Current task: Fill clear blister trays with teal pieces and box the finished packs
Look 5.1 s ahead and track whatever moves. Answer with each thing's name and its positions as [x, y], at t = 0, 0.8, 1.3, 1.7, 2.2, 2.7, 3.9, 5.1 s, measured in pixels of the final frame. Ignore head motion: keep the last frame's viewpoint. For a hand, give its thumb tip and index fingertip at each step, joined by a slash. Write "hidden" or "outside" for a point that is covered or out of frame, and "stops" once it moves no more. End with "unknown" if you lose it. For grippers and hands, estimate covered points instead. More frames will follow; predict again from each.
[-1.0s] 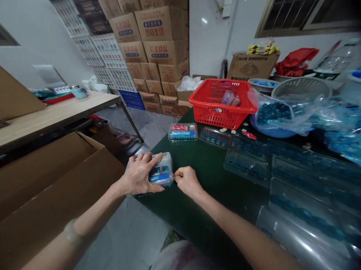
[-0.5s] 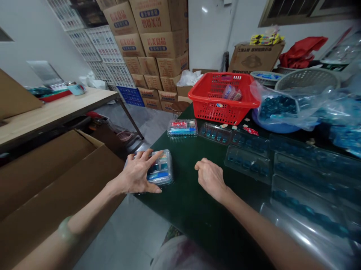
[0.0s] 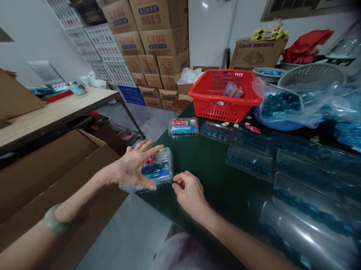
blister tray with pen and red card: [183, 126] [183, 126] [183, 126] [182, 125] [188, 133] [220, 206] [213, 204] [213, 204]
clear blister lid with teal pieces: [250, 162] [250, 162] [250, 162] [250, 162] [250, 162] [247, 155] [195, 190] [215, 203]
left hand: [157, 182]/[163, 146] [157, 180]/[164, 152] [160, 179]/[164, 145] [183, 136]/[187, 116] [189, 144]/[200, 121] [213, 230]/[226, 182] [157, 196]/[193, 157] [246, 254]/[233, 185]
right hand: [177, 183]/[174, 182] [177, 175]/[175, 181] [197, 169]/[197, 171] [240, 174]/[236, 165] [256, 171]/[249, 172] [253, 170]/[249, 170] [212, 243]/[206, 245] [274, 231]/[265, 217]

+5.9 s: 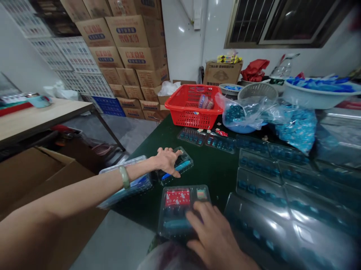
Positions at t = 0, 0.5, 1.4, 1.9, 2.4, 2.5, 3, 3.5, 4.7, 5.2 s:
blister tray with pen and red card: [184, 210] [197, 194] stops
blister tray with pen and red card: [173, 165] [180, 162] [179, 163] [179, 163] [179, 163] [179, 163] [179, 163] [179, 163] [202, 164] [202, 176]
clear blister lid with teal pieces: [184, 208] [197, 193] stops
clear blister lid with teal pieces: [191, 137] [191, 137] [188, 135] [184, 148] [164, 136] [163, 134] [183, 151] [179, 160] [202, 163] [202, 175]
left hand: [181, 177]/[182, 152] [183, 163]/[195, 146] [176, 140]/[177, 142] [175, 139]/[177, 128] [147, 125]/[177, 129] [146, 123]/[173, 125] [184, 166]/[191, 140] [184, 175]/[190, 151] [209, 176]/[212, 146] [209, 188]/[214, 157]
right hand: [190, 238]/[188, 215] [209, 212]/[203, 200] [211, 155]/[216, 139] [203, 150]/[204, 144] [184, 153]/[179, 143] [181, 156]/[178, 143] [220, 181]/[220, 165] [215, 184]/[211, 172] [218, 246]/[216, 253] [220, 238]/[216, 222]

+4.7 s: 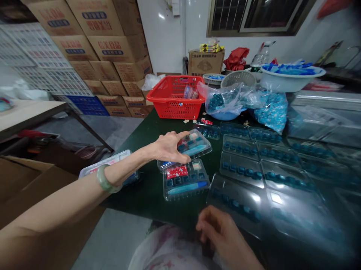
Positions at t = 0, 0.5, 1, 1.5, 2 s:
blister tray with pen and red card: [186, 179] [186, 179] [186, 179] [179, 195] [114, 187]
blister tray with pen and red card: [184, 151] [185, 162] [187, 180] [178, 188] [106, 181]
clear blister lid with teal pieces: [184, 149] [185, 161] [187, 179] [178, 187] [100, 180]
left hand: [190, 160]/[192, 133] [190, 171]/[195, 143] [194, 188]/[197, 161] [188, 184]/[186, 165] [96, 175]/[118, 159]
right hand: [201, 219]/[200, 225] [202, 211]/[201, 201] [198, 197]/[195, 195] [200, 193]/[195, 197] [137, 194]/[135, 192]

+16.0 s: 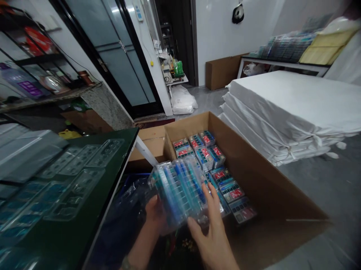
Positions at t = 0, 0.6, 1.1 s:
right hand: [193, 217]/[205, 187] [194, 216]/[205, 185] [191, 206]/[205, 181]

